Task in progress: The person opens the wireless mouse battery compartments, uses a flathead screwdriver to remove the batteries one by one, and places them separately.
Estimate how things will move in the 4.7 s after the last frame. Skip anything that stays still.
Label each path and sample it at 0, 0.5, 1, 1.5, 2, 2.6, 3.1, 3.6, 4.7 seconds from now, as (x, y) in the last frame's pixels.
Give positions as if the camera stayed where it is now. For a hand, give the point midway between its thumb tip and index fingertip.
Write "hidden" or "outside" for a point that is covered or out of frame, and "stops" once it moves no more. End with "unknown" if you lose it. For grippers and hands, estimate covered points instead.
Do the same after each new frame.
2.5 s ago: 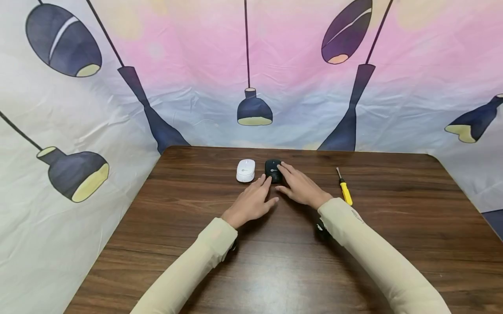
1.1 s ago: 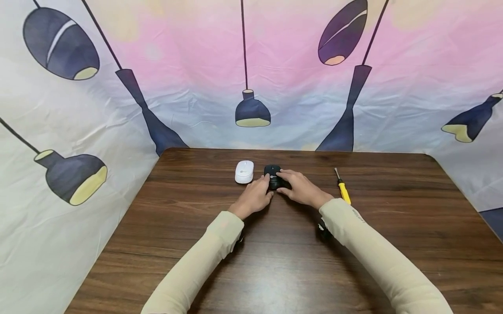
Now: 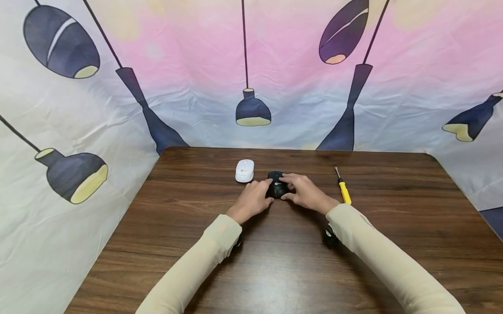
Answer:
black wireless mouse: (276, 184) (277, 186) (279, 189) (279, 189) (281, 185) (281, 187) (280, 192) stops
left hand: (267, 189) (269, 190) (269, 191) (270, 189) (272, 184) (272, 180) (272, 180) (272, 179) (271, 184)
right hand: (274, 188) (275, 191) (277, 192) (277, 190) (278, 184) (278, 179) (278, 178) (277, 179) (274, 182)

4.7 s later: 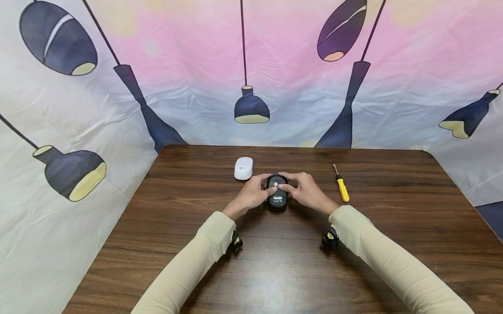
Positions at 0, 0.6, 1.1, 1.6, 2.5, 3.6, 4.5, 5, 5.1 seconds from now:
black battery cover: (277, 179) (276, 179) (278, 179) (279, 177) (285, 168) stops
left hand: (270, 181) (268, 182) (269, 183) (269, 184) (269, 186) stops
right hand: (273, 179) (271, 180) (271, 181) (274, 178) (282, 167) (284, 165) (309, 158) (330, 167) (332, 171)

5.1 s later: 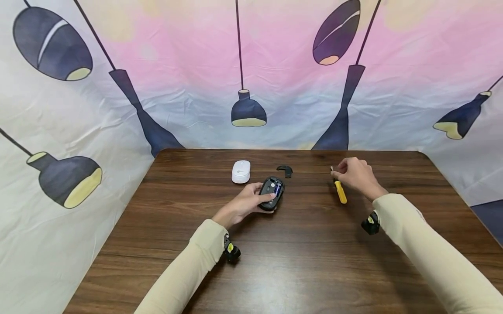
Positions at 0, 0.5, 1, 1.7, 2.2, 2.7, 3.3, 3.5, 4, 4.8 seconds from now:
yellow-handled screwdriver: (338, 185) (338, 185) (338, 185) (335, 177) (329, 171) (320, 168) (311, 167) (309, 168) (304, 171) (311, 179)
right hand: (329, 173) (336, 193) (336, 197) (337, 188) (335, 178) (326, 168) (314, 163) (309, 164) (301, 167) (315, 176)

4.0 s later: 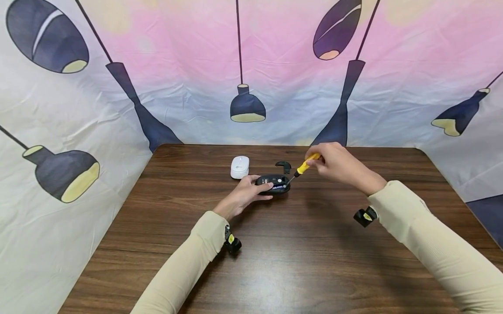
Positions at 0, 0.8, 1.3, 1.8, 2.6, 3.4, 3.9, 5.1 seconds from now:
yellow-handled screwdriver: (303, 167) (309, 175) (312, 180) (313, 185) (312, 187) (314, 186) (327, 176) (348, 182)
right hand: (301, 163) (314, 172) (316, 179) (317, 184) (314, 189) (317, 187) (333, 180) (346, 195)

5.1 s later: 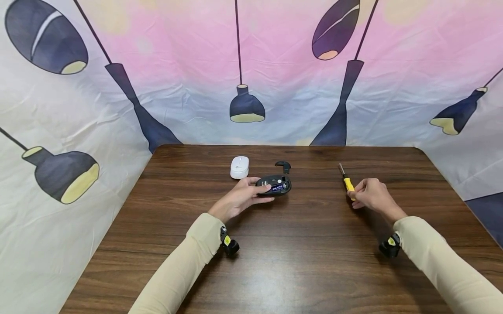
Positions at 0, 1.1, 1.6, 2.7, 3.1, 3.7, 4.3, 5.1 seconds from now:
blue battery: (278, 188) (279, 188) (279, 188) (280, 190) (280, 189) (281, 189) (282, 189) (290, 183)
right hand: (346, 195) (345, 195) (322, 178) (280, 188) (281, 189) (279, 190) (280, 189) (290, 180)

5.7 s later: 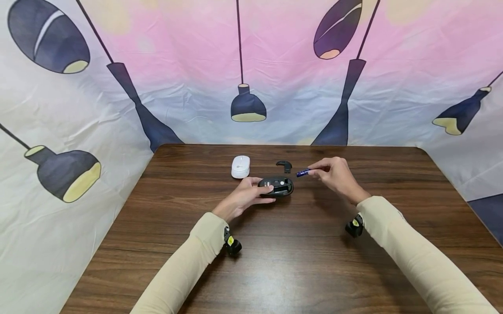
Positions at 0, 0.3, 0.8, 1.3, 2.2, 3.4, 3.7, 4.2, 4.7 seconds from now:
blue battery: (303, 173) (308, 169) (310, 168) (312, 168) (312, 169) (312, 169) (313, 169) (313, 168) (309, 169)
left hand: (262, 184) (263, 184) (265, 185) (266, 187) (268, 190) (263, 187) (263, 186) (259, 185) (244, 174)
right hand: (303, 170) (308, 167) (310, 166) (313, 166) (313, 167) (312, 168) (313, 168) (316, 165) (304, 168)

